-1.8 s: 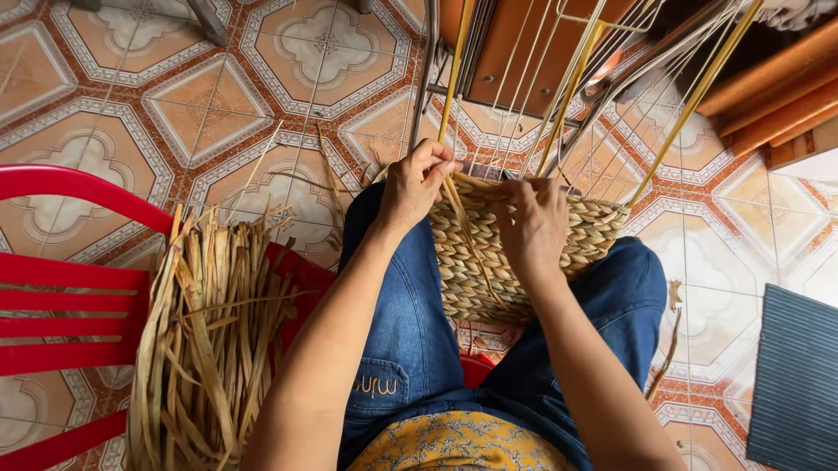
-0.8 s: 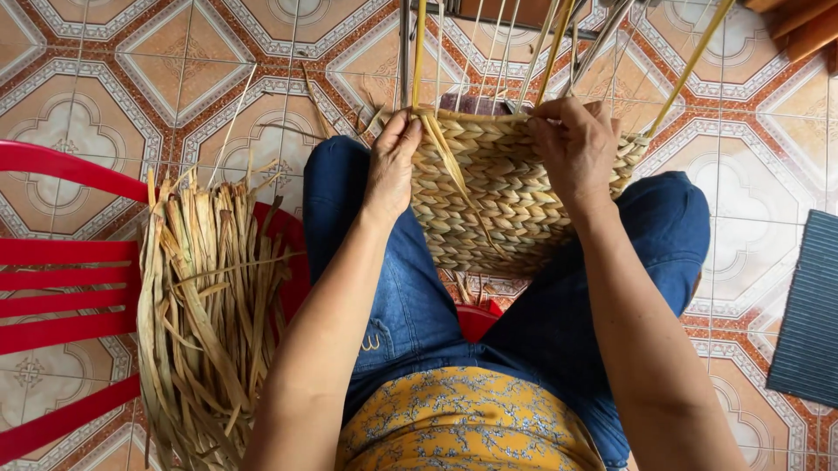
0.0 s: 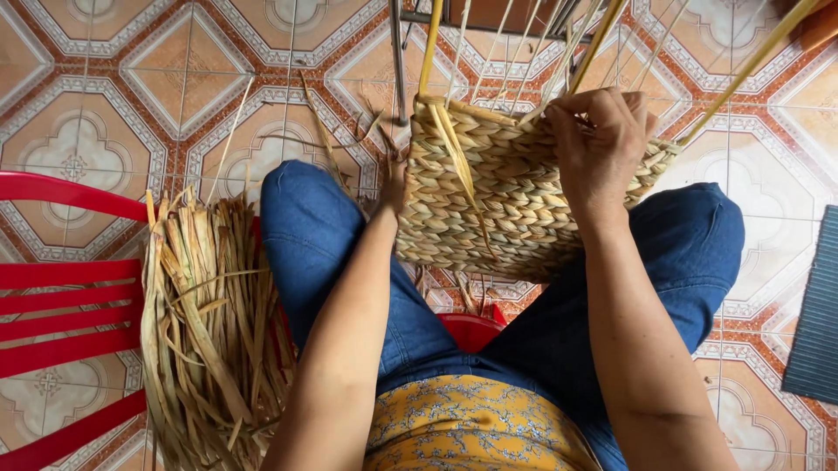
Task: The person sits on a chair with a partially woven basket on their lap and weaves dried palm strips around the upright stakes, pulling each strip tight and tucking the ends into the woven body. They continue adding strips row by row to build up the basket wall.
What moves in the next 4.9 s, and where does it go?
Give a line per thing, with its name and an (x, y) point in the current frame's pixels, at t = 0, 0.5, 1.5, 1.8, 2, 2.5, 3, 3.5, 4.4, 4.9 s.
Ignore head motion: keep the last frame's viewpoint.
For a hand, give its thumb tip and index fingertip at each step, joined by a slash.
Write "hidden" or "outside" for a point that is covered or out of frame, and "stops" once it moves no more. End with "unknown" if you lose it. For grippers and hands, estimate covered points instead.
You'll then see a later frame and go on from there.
partly woven basket on wire frame: (504, 190) (514, 204) (500, 220) (505, 212) (517, 209) (504, 212) (501, 213) (501, 212) (501, 206) (497, 197)
low dark maroon stool: (467, 226) (460, 275) (488, 299) stops
short dried palm strip: (461, 167) (461, 167) (461, 167) (446, 177) (429, 161) (510, 96) (509, 146) (505, 161) (473, 133) (484, 139)
left hand: (403, 164)/(410, 163) (403, 199)/(378, 197) (400, 141)/(393, 123) (432, 105)/(428, 98) (427, 99)/(418, 93) (444, 112)/(442, 109) (467, 110)/(464, 109) (459, 100)/(463, 106) (457, 101)/(453, 93) (253, 160)/(257, 158)
right hand: (551, 104)/(562, 115) (552, 111)/(564, 118) (548, 163)/(557, 159) (474, 191)/(482, 172) (440, 187)/(443, 178) (482, 129)/(472, 113) (529, 128)/(515, 124) (506, 138)/(524, 135) (496, 151)/(500, 135) (505, 138)/(502, 129)

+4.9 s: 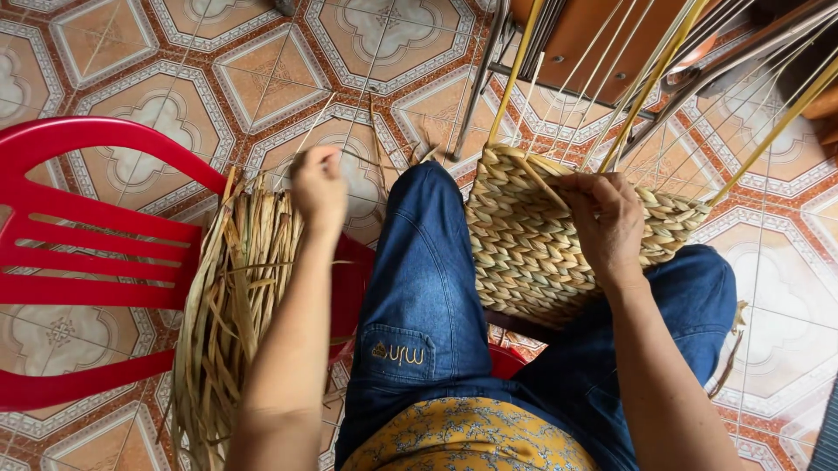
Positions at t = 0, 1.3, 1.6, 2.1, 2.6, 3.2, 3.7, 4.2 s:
partly woven basket on wire frame: (550, 238) (548, 233) (554, 239) (571, 248) (566, 253) (554, 248) (548, 248) (555, 256)
short dried palm strip: (547, 186) (547, 180) (553, 186) (564, 204) (576, 222) (536, 205) (533, 188) (588, 181)
long pale dried palm strip: hidden (267, 279) (284, 239) (417, 231) (613, 225) (692, 250) (678, 235) (694, 260)
left hand: (331, 154)/(335, 153) (268, 216)/(246, 203) (292, 163)/(289, 160) (575, 207)/(573, 199) (532, 167)/(529, 153) (514, 179)/(515, 175) (534, 147)/(528, 142) (539, 160)/(539, 156)
right hand: (568, 189)/(567, 180) (576, 190)/(570, 176) (577, 194)/(575, 181) (610, 217)/(610, 199) unknown

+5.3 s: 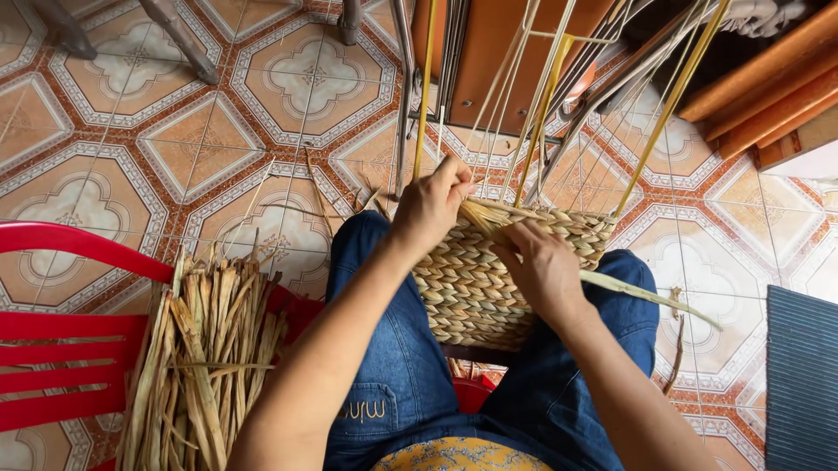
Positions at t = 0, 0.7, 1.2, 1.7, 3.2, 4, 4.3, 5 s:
long pale dried palm strip: (602, 280) (603, 200) (643, 235) (650, 255) (655, 269) (632, 270) (616, 261) (609, 263)
left hand: (473, 181)/(465, 171) (474, 189)/(474, 187) (487, 197)/(490, 193) (470, 194)/(467, 179) (505, 202)/(506, 204) (498, 204)/(495, 187) (475, 207)/(473, 193) (248, 288)/(239, 286)
right hand: (497, 241)/(509, 233) (505, 180)/(503, 175) (541, 217)/(548, 189) (534, 230)/(553, 221) (536, 220)/(542, 198) (533, 234)/(542, 217) (535, 219)/(541, 216) (541, 214)/(547, 216)

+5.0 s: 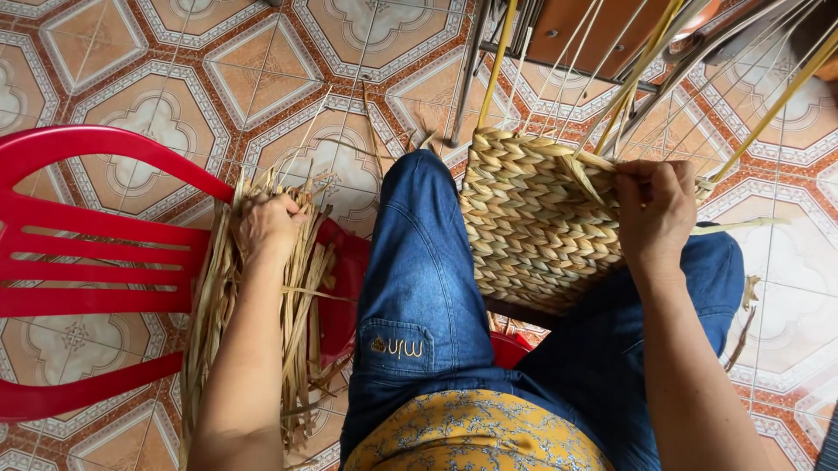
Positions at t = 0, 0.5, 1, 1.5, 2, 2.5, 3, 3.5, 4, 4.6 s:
partly woven basket on wire frame: (553, 222) (551, 222) (549, 221) (559, 247) (559, 247) (559, 247) (559, 247) (564, 248) (558, 248) (558, 246)
long pale dried palm strip: (707, 229) (703, 230) (707, 229) (802, 265) (802, 265) (802, 265) (802, 265) (802, 265) hidden hidden
long tan dried palm strip: (268, 275) (251, 215) (281, 267) (383, 268) (429, 269) (453, 270) (752, 314) (787, 267) (701, 234) (693, 229)
left hand: (303, 216)/(294, 213) (255, 114)/(254, 116) (305, 201)/(301, 210) (554, 196)/(549, 187) (585, 205)/(590, 205) (600, 227)/(606, 209) (576, 295)/(581, 280) (580, 169)/(576, 165) (562, 190)/(561, 188) (576, 160)/(581, 147)
right hand: (621, 174)/(629, 177) (623, 175)/(627, 177) (620, 175)/(623, 170) (578, 210)/(584, 186) (606, 213)/(607, 201) (656, 209)/(653, 199) outside (655, 199)/(655, 189) (575, 175)/(582, 160) (598, 216)/(607, 210)

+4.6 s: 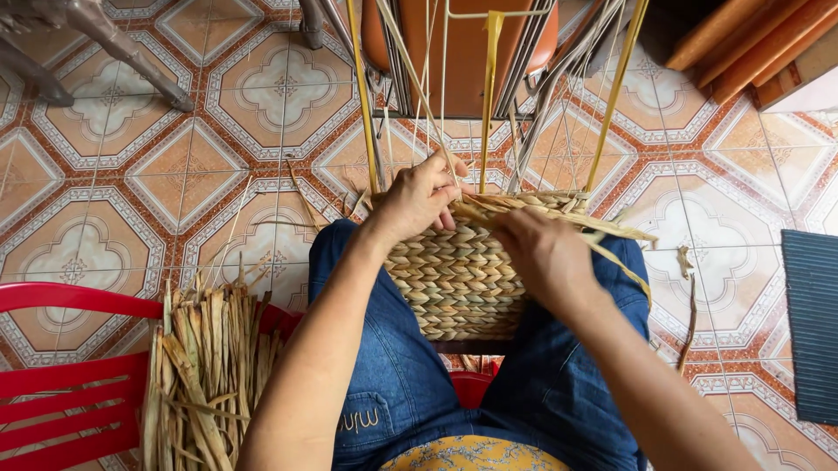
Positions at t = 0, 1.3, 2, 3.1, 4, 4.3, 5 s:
long tan dried palm strip: (576, 220) (588, 222) (583, 220) (610, 232) (589, 186) (588, 168) (637, 207)
left hand: (461, 189)/(463, 177) (472, 190)/(478, 188) (455, 211)/(463, 201) (472, 195)/(495, 184) (490, 190)/(495, 178) (480, 195)/(490, 185) (513, 200)/(519, 186)
right hand: (497, 232)/(504, 224) (509, 153)/(503, 143) (675, 234)/(658, 221) (512, 222)/(518, 199) (524, 208)/(518, 195) (525, 147)/(520, 155) (537, 213)/(547, 179)

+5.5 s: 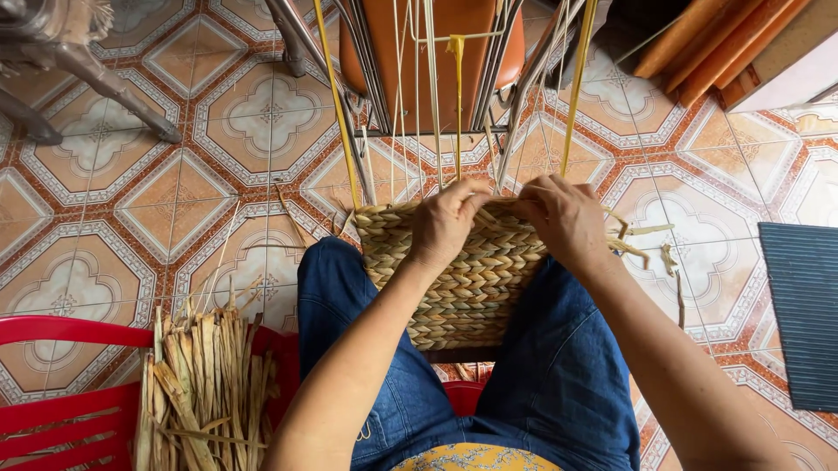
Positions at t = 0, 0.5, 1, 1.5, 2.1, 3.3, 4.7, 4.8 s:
long tan dried palm strip: (602, 225) (564, 222) (558, 192) (553, 191) (536, 211) (562, 190) (540, 211) (539, 208)
left hand: (485, 197)/(484, 195) (469, 180)/(469, 181) (478, 193)/(475, 188) (485, 180)/(485, 186) (485, 182)/(491, 188) (496, 188)/(489, 188) (499, 205)/(493, 189) (512, 200)/(503, 185)
right hand: (517, 205)/(524, 199) (490, 244)/(495, 238) (510, 199)/(507, 187) (561, 184)/(551, 182) (547, 203)/(561, 208) (529, 208)/(527, 201) (547, 209)/(562, 205) (533, 230)/(547, 225)

